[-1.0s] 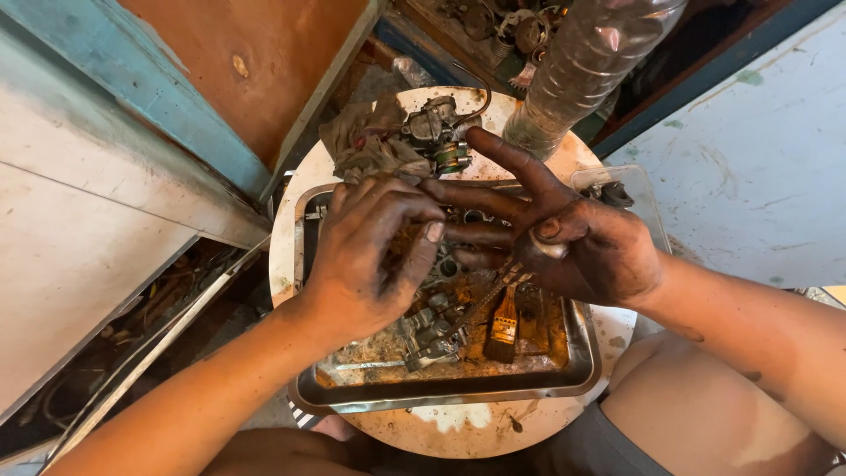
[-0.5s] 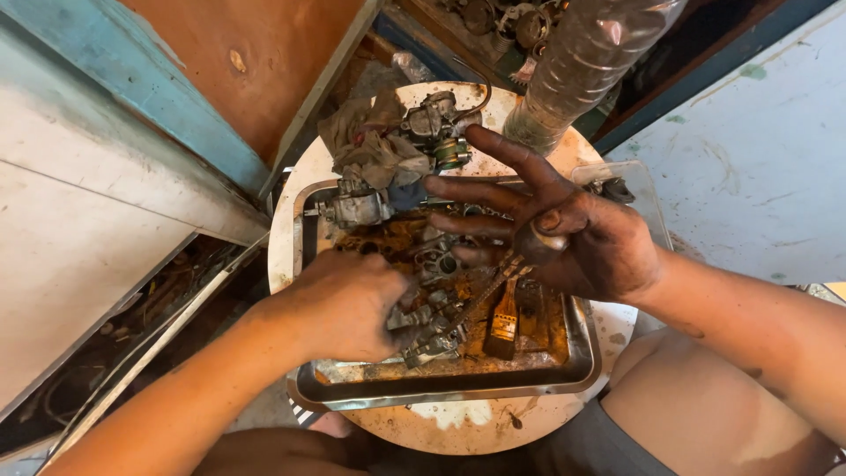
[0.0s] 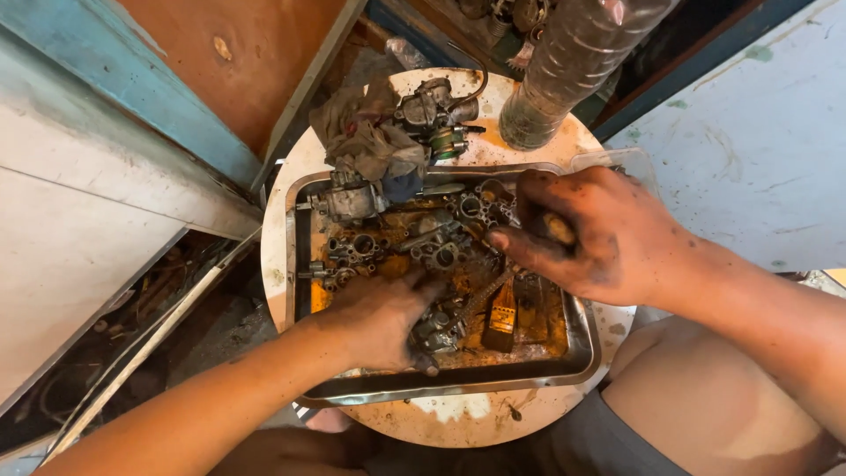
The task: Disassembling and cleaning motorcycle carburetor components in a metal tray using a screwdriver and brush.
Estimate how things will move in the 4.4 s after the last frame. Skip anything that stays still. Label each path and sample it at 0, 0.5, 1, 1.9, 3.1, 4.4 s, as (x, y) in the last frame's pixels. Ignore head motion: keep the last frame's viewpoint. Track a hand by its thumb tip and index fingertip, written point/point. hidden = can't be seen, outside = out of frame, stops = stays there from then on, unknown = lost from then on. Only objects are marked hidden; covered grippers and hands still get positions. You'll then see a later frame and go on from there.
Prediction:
wooden-handled screwdriver: (517, 267) (519, 263) (511, 255) (511, 246) (510, 245) (510, 255)
left hand: (421, 372)/(450, 276) (422, 360)/(448, 295) (418, 351)/(445, 296) (421, 354)/(445, 297) (413, 354)/(440, 294) (420, 355)/(434, 307)
right hand: (495, 236)/(536, 238) (519, 254)/(538, 239) (517, 231)/(531, 223) (509, 209)/(526, 210) (524, 211)/(528, 207) (508, 230)/(530, 228)

